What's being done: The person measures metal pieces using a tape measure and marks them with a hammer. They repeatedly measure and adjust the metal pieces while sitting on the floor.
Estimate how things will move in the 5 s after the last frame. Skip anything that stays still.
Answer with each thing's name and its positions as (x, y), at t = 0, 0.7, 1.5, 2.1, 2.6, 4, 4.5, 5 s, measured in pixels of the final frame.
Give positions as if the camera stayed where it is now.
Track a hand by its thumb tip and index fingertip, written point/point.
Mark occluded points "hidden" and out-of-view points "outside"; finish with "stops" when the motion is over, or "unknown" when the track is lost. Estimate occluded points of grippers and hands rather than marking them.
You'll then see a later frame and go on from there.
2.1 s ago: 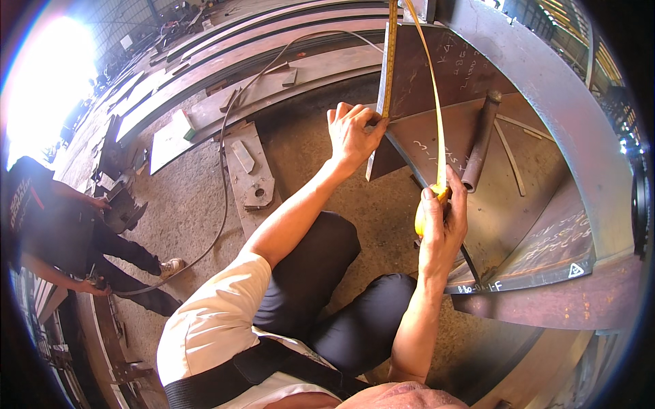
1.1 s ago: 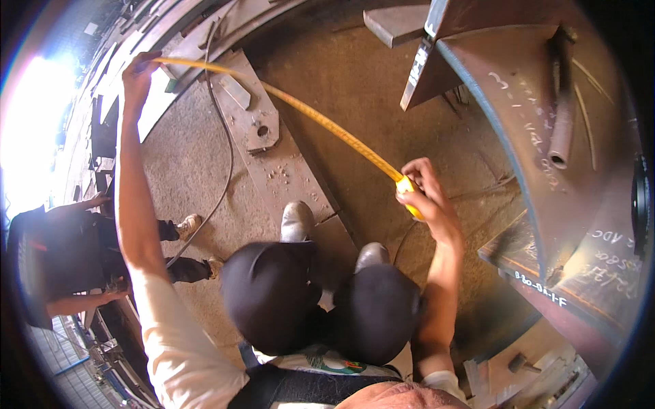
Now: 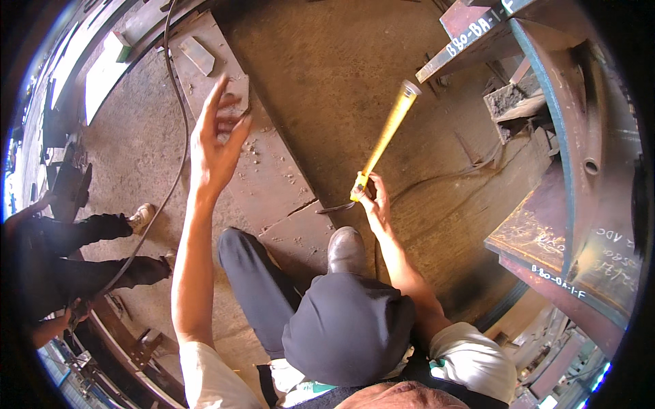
yellow tape measure: (359, 187) (398, 123) (400, 113) (399, 112) (397, 111) (394, 111) (344, 180) (381, 264)
left hand: (247, 120)/(225, 78) (225, 198)/(217, 193) (226, 198)/(221, 194) (226, 196)/(222, 191) (228, 200)/(226, 192) (217, 204)/(217, 194) (225, 199)/(219, 194) (211, 211)/(205, 204)
right hand: (356, 188)/(362, 175) (401, 117)/(409, 111) (403, 108)/(412, 102) (403, 107)/(415, 99) (400, 104)/(415, 100) (396, 103)/(413, 99) (348, 172)/(351, 162) (389, 251)/(391, 245)

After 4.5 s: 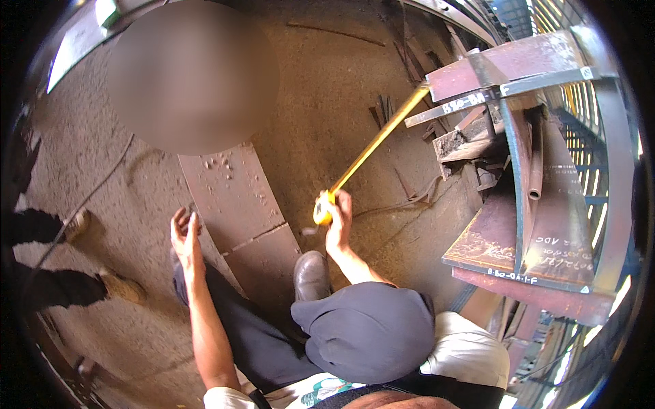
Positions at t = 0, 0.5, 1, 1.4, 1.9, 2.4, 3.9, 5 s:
yellow tape measure: (323, 209) (359, 287) (339, 379) (370, 405) (172, 403) (95, 330) (97, 289) (103, 280)
hammer with steel pipe handle: (536, 153) (536, 153) (536, 153) (536, 153) (536, 153) (521, 140) hidden hidden
left hand: (193, 215)/(184, 209) (179, 227)/(170, 218) (122, 293)/(121, 288) (129, 225)/(135, 215) (156, 338)/(200, 369) (89, 297)/(94, 313) (96, 256)/(103, 268) (105, 251)/(111, 260)
right hand: (330, 201)/(331, 193) (367, 274)/(366, 269) (349, 368)/(341, 364) (382, 397)/(389, 391) (471, 402)/(412, 358) (510, 161)/(515, 163) unknown

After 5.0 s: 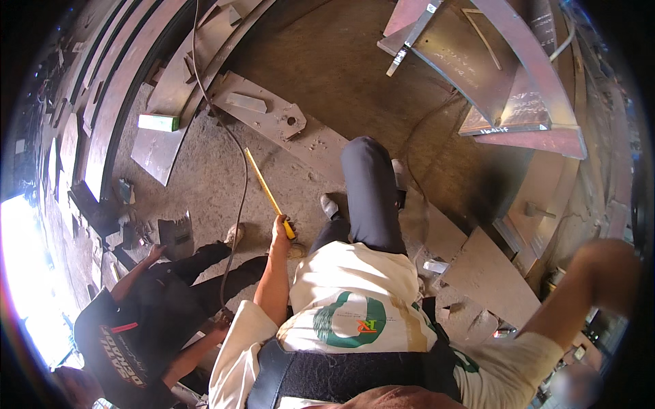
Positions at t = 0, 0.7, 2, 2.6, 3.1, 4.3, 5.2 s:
yellow tape measure: (288, 229) (285, 238) (387, 132) (391, 90) (387, 85) (383, 86) (380, 90)
hammer with steel pipe handle: hidden (453, 112) (471, 89) stops
left hand: (284, 214)/(288, 218) (279, 223)/(283, 227) (379, 133)/(372, 125) (327, 171)/(329, 166) stops

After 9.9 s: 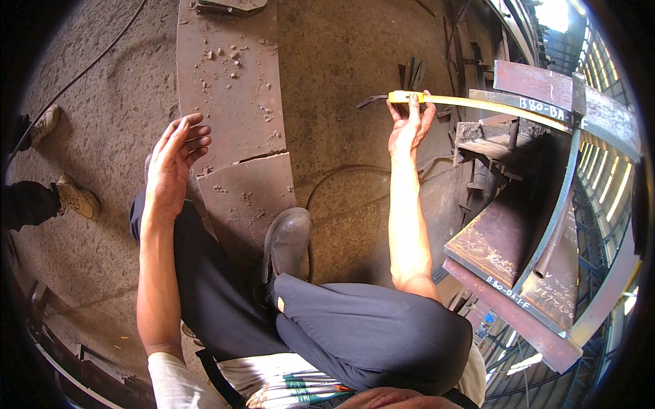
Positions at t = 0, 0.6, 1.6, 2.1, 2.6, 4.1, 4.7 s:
yellow tape measure: (405, 97) (404, 96) (344, 167) (591, 157) hidden hidden hidden
right hand: (418, 98)/(424, 92) (417, 98)/(425, 91) (366, 149)/(342, 147) unknown

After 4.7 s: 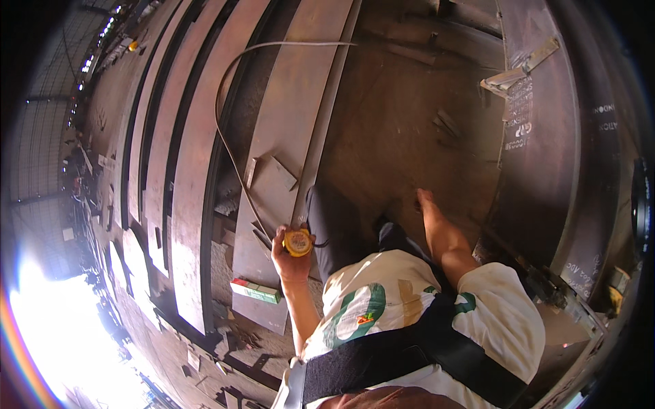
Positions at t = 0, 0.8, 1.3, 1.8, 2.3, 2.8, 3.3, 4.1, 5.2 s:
yellow tape measure: (298, 242) (384, 122) (373, 74) (393, 136) (386, 154) (386, 217) (402, 237) (429, 211) hidden
small flat steel plate with clipped corner: (350, 281) (350, 281) (350, 281) (350, 281) (353, 286) (370, 287) (401, 291) (438, 309) (416, 305)
left hand: (284, 231)/(291, 228) (390, 106)/(397, 116) (390, 72)/(386, 75) (401, 148)/(395, 142) (394, 166)/(388, 156) (375, 226)/(383, 218) (397, 248)/(405, 248) (452, 220)/(451, 222) (499, 265)/(494, 274)
right hand: (417, 188)/(417, 191) (413, 244)/(414, 246) (348, 236)/(347, 245) (342, 268)/(345, 281) (344, 267)/(345, 277) (367, 271)/(367, 265) (384, 277)/(390, 268) (407, 327)/(418, 298) (359, 295)/(358, 302)

